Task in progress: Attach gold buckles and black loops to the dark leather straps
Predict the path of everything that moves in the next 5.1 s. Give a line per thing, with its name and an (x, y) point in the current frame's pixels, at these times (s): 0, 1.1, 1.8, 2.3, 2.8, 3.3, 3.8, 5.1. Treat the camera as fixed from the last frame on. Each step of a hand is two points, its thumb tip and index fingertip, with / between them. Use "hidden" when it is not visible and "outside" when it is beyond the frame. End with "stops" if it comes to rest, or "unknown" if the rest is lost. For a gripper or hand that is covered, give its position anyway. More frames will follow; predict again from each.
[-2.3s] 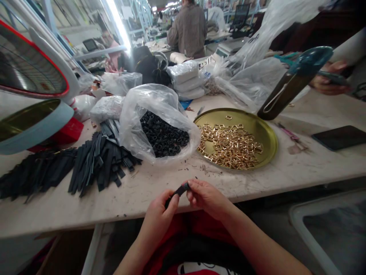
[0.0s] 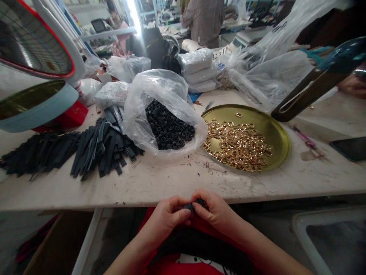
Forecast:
dark leather strap with gold buckle: (192, 206) (189, 213) (168, 185) stops
dark leather strap: hidden hidden hidden (176, 228) (170, 225) (161, 195) (160, 205) (183, 191)
small black loop: hidden hidden hidden hidden hidden hidden (182, 139) (188, 185)
left hand: (193, 212)/(195, 210) (186, 222)/(186, 233) (119, 171)/(121, 168) (162, 251)/(164, 241) (177, 208)/(185, 202) (165, 179)/(172, 179) (167, 189)/(171, 181) (179, 196)/(184, 203)
right hand: (195, 207)/(192, 208) (190, 215)/(186, 212) (182, 184)/(179, 181) (192, 192)/(192, 188) (179, 173)/(183, 180) (187, 138)/(186, 139) (182, 143)/(180, 139) (187, 188)/(187, 181)

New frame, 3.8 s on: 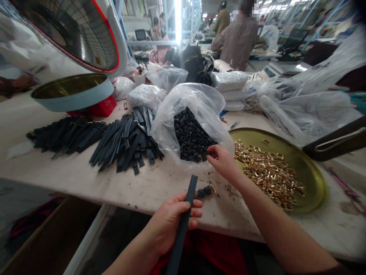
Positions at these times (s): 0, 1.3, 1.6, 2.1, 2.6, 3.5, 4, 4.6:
dark leather strap: (184, 222) (208, 212) (212, 203) (207, 201) (211, 212) (210, 213) (212, 218) (216, 246)
gold buckle: hidden hidden hidden hidden (228, 199) (216, 207) (205, 220) (209, 244)
small black loop: (208, 154) (216, 207) (212, 203) hidden hidden hidden hidden hidden
left hand: (194, 206)/(198, 197) (204, 217)/(207, 226) (209, 205)/(208, 203) (208, 203)/(205, 218) (228, 224)/(218, 216) (209, 219)/(208, 230) (216, 224)/(210, 233) (220, 259)/(210, 261)
right hand: (208, 158)/(206, 153) (216, 211)/(214, 202) (207, 212)/(208, 197) (247, 167)/(248, 169) (239, 194)/(231, 198) (217, 209)/(216, 204) (216, 218)/(214, 224) (217, 250)/(219, 250)

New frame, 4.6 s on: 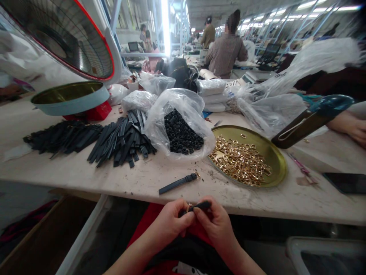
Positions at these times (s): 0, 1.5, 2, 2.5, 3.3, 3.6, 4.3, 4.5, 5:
dark leather strap: (194, 208) (186, 200) (188, 207) (190, 201) (190, 213) (191, 215) (175, 185) (175, 182) hidden
dark leather strap: hidden hidden hidden hidden hidden hidden (135, 144) (134, 145) (182, 179)
gold buckle: (189, 207) (188, 199) (189, 205) (202, 196) hidden hidden hidden (194, 171) hidden
left hand: (196, 215)/(190, 219) (187, 202)/(190, 188) (190, 207)/(186, 199) (191, 203)/(191, 201) (191, 216)/(194, 211) (190, 222)/(192, 227) (146, 152)/(143, 151) (141, 151)/(140, 153) (185, 194)/(187, 185)
right hand: (195, 210)/(197, 212) (193, 195)/(192, 194) (194, 206)/(189, 204) (194, 195)/(199, 195) (195, 211)/(192, 213) (195, 215)/(191, 216) (188, 169)/(187, 164) (189, 167)/(187, 164) (183, 177)/(182, 186)

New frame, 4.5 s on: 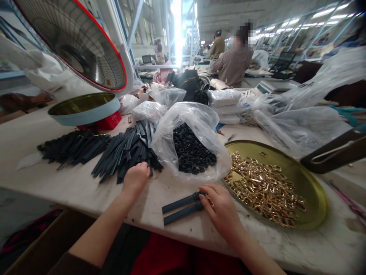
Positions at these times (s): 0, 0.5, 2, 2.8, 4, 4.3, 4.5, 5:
dark leather strap: (140, 162) (197, 230) (194, 213) (207, 238) (214, 242) (216, 253) (214, 253) (209, 245)
gold buckle: hidden hidden hidden hidden (218, 234) (212, 254) (208, 256) (200, 243)
small black loop: hidden hidden (204, 206) (208, 238) hidden hidden hidden hidden
left hand: (147, 168)/(146, 170) (203, 260)/(204, 240) (193, 216)/(198, 224) (202, 240)/(202, 232) (214, 250)/(219, 255) (214, 263)/(217, 271) (214, 267)/outside (209, 249)/(204, 267)
right hand: (202, 196)/(199, 190) (200, 230)/(196, 238) (203, 205)/(201, 203) (203, 250)/(203, 240) (224, 234)/(219, 223) (218, 256)/(217, 251) (217, 260)/(218, 258) (213, 248)/(212, 252)

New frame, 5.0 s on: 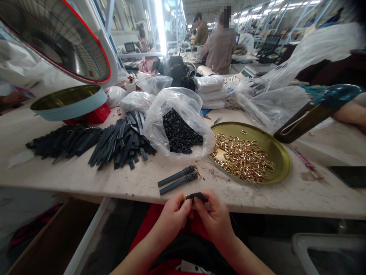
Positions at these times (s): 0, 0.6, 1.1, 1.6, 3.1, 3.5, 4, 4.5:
dark leather strap: (193, 197) (193, 197) (193, 202) (192, 198) (187, 198) (188, 197) (186, 194) (189, 200)
gold buckle: (186, 197) (188, 199) (186, 205) (186, 199) hidden (187, 198) (189, 191) (204, 194)
left hand: (193, 200)/(190, 212) (192, 204)/(191, 214) (193, 209)/(190, 222) (192, 204)/(187, 211) (187, 199)/(183, 211) (190, 202)/(193, 196) (189, 192)/(185, 186) (194, 205)/(194, 201)
right hand: (196, 198)/(196, 202) (191, 207)/(190, 198) (194, 206)/(194, 208) (192, 201)/(193, 204) (194, 197)/(191, 193) (194, 194)/(195, 183) (194, 189)/(190, 186) (195, 192)/(202, 195)

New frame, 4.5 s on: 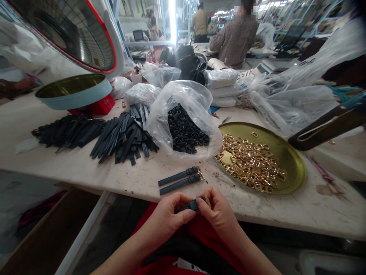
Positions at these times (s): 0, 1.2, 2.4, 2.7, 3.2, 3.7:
dark leather strap: (190, 205) (195, 228) (196, 215) (196, 230) (194, 229) (187, 193)
small black loop: (193, 205) (196, 228) (197, 216) (193, 231) (194, 229) (190, 193)
left hand: (195, 213)/(195, 208) (194, 232)/(198, 213) (204, 221)/(200, 200) (194, 240)/(192, 237) (191, 236)/(193, 238) (187, 197)/(188, 201)
right hand: (197, 198)/(204, 201) (200, 228)/(203, 221) (201, 219)/(201, 215) (203, 230)/(200, 227) (200, 233)/(198, 232) (196, 192)/(194, 195)

